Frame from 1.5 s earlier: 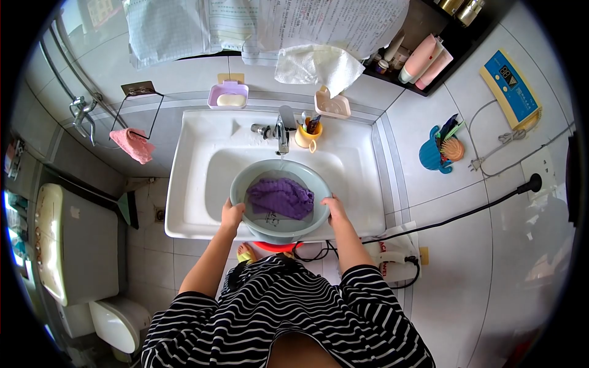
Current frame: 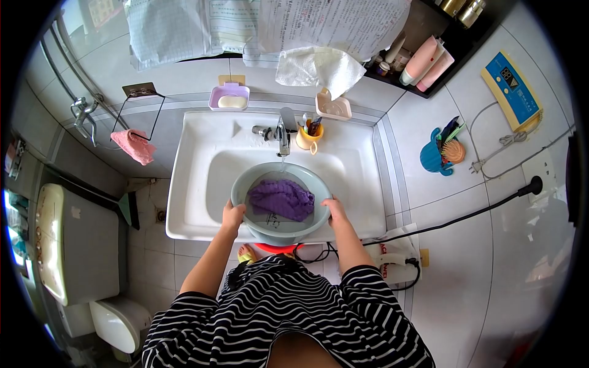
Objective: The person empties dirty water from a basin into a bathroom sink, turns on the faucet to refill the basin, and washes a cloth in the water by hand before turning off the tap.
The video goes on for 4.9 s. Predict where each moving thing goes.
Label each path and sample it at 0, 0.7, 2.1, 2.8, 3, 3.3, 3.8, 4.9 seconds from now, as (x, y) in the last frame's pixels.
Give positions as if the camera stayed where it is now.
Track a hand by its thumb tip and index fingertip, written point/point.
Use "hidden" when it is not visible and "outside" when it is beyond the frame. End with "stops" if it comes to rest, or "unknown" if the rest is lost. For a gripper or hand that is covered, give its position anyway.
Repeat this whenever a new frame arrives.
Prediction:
left hand: (243, 208)/(242, 200) (246, 213)/(247, 210) (248, 217)/(249, 218) stops
right hand: (322, 203)/(322, 195) (324, 204)/(323, 195) (318, 215)/(319, 203) stops

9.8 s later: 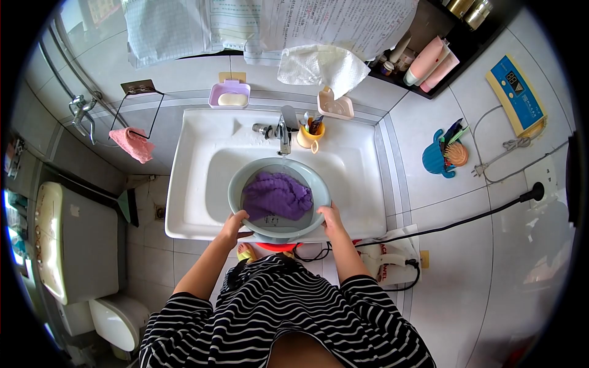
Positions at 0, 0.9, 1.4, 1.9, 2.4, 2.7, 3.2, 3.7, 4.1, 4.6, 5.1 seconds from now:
left hand: (246, 215)/(248, 214) (246, 216)/(248, 214) (246, 217)/(246, 214) (246, 217)/(247, 214) (245, 216)/(247, 214) (246, 216)/(247, 214) (246, 216)/(247, 215) (254, 222)/(255, 220) (255, 223)/(256, 220) (253, 217)/(252, 214) (247, 221)/(248, 217)
right hand: (319, 210)/(319, 200) (319, 211)/(319, 200) (319, 212)/(320, 200) (319, 212)/(319, 200) (319, 211)/(319, 200) (319, 211)/(319, 200) (319, 211)/(319, 200) (319, 211)/(319, 200) (323, 185)/(332, 174) (299, 149)/(292, 132) (312, 173)/(321, 159)

